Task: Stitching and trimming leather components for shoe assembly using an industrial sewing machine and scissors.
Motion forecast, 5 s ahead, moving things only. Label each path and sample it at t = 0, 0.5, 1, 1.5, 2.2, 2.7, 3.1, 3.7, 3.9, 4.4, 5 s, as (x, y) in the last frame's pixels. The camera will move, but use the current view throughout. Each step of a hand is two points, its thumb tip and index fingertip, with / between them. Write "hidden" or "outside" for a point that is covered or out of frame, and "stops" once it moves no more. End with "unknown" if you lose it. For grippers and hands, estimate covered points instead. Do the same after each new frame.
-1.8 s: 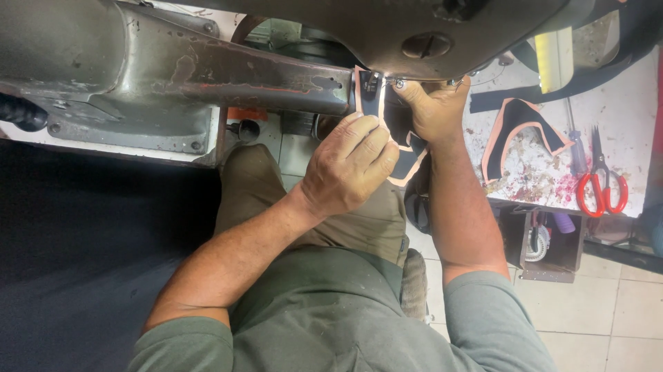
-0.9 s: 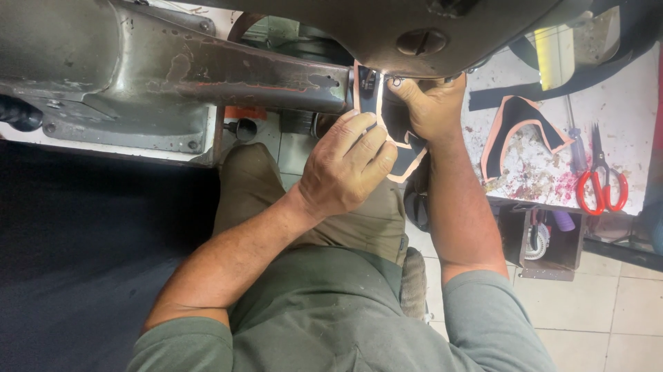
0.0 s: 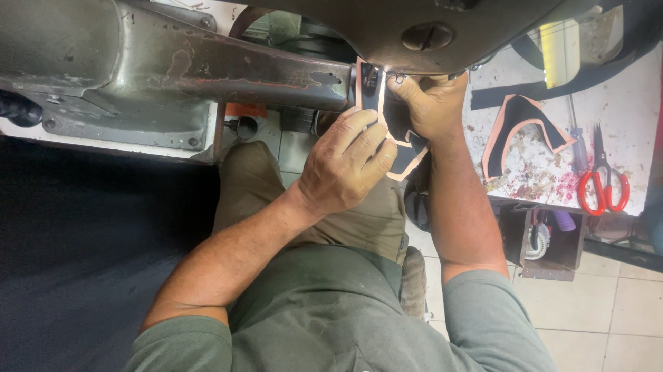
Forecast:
black curved leather shoe piece with peach edging: (381, 128) (381, 129) (381, 128) (381, 126) (380, 121) (377, 119) (381, 113) (381, 113) stops
left hand: (384, 132)/(386, 140) (382, 128)/(385, 141) (383, 128)/(385, 140) (382, 125)/(385, 138) (382, 134)/(384, 139) (375, 134)/(376, 131) (374, 130)/(379, 131) (380, 129)/(387, 125) (379, 127)/(388, 127) (377, 127)/(388, 126) (368, 115)/(379, 119)
right hand: (389, 75)/(399, 70) (389, 77)/(400, 76) (390, 76)/(400, 71) (389, 74)/(398, 70) (388, 77)/(404, 82) (405, 72)/(403, 77) (387, 70)/(398, 48) (386, 62)/(397, 49) (388, 59)/(398, 48) (393, 62)/(400, 50) (395, 62)/(407, 67)

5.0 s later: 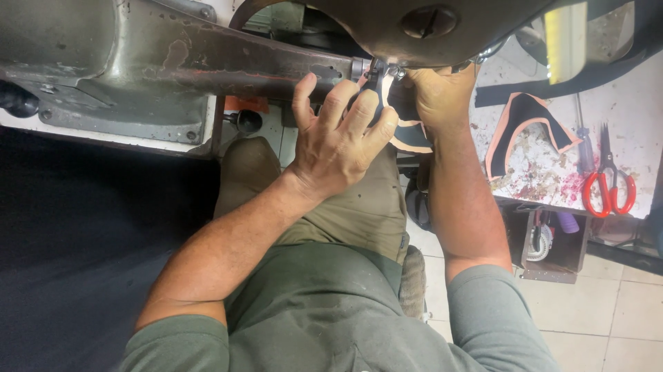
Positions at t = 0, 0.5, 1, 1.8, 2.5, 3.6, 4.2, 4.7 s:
black curved leather shoe piece with peach edging: (381, 103) (378, 103) (377, 103) (373, 95) (375, 92) (376, 90) stops
left hand: (370, 110)/(381, 114) (368, 101)/(378, 117) (361, 105)/(379, 117) (374, 113)/(383, 126) (375, 117)/(384, 129) (373, 123)/(383, 130) (354, 112)/(367, 129) (363, 115)/(366, 125)
right hand: (399, 56)/(412, 61) (405, 53)/(419, 70) (411, 64)/(419, 75) (412, 66)/(428, 72) (412, 56)/(425, 66) (419, 54)/(429, 63) (418, 52)/(428, 55) (419, 47)/(425, 49)

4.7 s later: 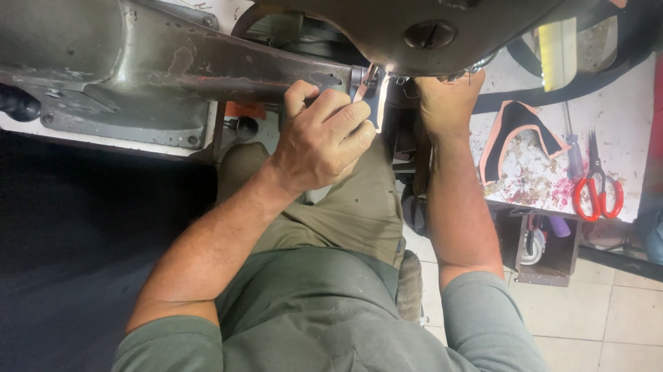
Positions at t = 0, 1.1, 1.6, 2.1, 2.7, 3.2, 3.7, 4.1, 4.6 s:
black curved leather shoe piece with peach edging: (372, 95) (370, 88) (370, 88) (370, 82) (371, 74) (368, 71) (368, 87) stops
left hand: (362, 122)/(365, 133) (364, 108)/(367, 107) (371, 102)/(364, 100) (357, 85)/(355, 98) (350, 91)/(355, 92) (317, 84)/(313, 59) (361, 68)/(356, 81) (358, 100)/(360, 79) (358, 96)/(361, 79)
right hand: (415, 58)/(421, 60) (428, 49)/(438, 37) (433, 48)/(450, 29) (436, 48)/(461, 20) (389, 81)/(387, 84) (386, 78)/(382, 70) (386, 79)/(373, 70) (401, 82)/(404, 88) (389, 88)/(395, 87)

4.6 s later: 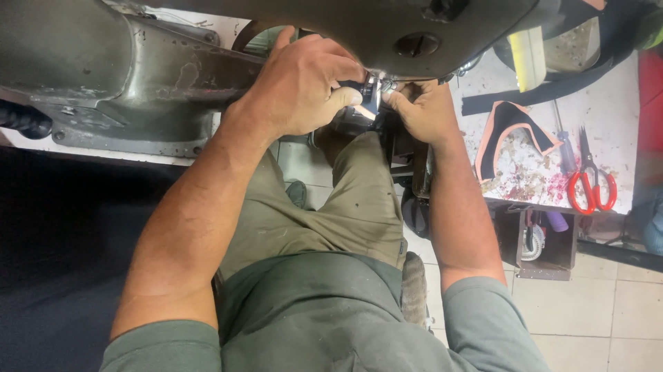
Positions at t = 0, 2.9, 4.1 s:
black curved leather shoe piece with peach edging: (365, 93) (330, 80) (393, 162)
right hand: (386, 94)/(391, 92) (370, 58)/(343, 66) (383, 145)/(387, 130)

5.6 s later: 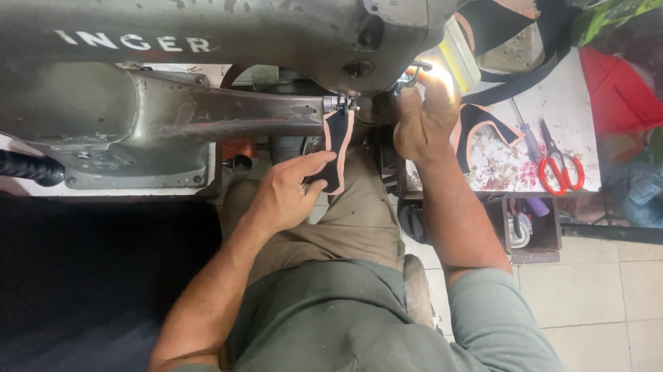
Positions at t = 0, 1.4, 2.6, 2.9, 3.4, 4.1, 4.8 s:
left hand: (322, 184)/(332, 155) (333, 165)/(341, 145) (339, 166)/(342, 142) (341, 166)/(342, 142) (341, 166)/(342, 142) (341, 165)/(342, 141) (339, 160)/(342, 136)
right hand: (412, 87)/(404, 68) (377, 115)/(379, 120) (374, 118)/(381, 123) (372, 119)/(381, 124) stops

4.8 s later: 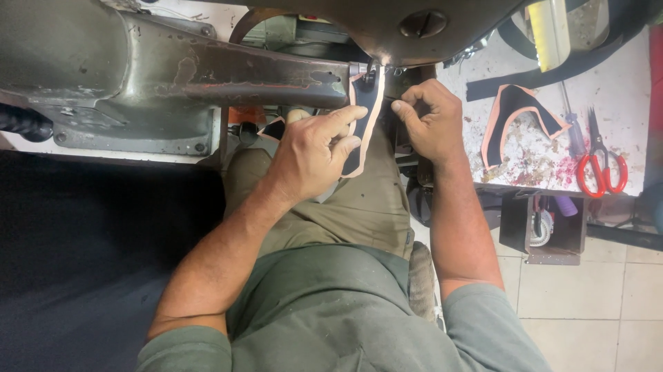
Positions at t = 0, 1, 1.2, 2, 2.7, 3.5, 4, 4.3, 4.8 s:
black curved leather shoe piece with peach edging: (354, 134) (360, 128) (362, 134) (369, 130) (366, 126) (369, 122) (370, 115) (370, 108) (367, 98)
left hand: (357, 139)/(364, 111) (360, 134)/(366, 110) (365, 145)/(366, 123) (364, 154)/(363, 134) (363, 148)/(364, 126) (359, 140)/(364, 120) (356, 132)/(356, 122) (350, 121)/(340, 125) (354, 95)/(337, 106)

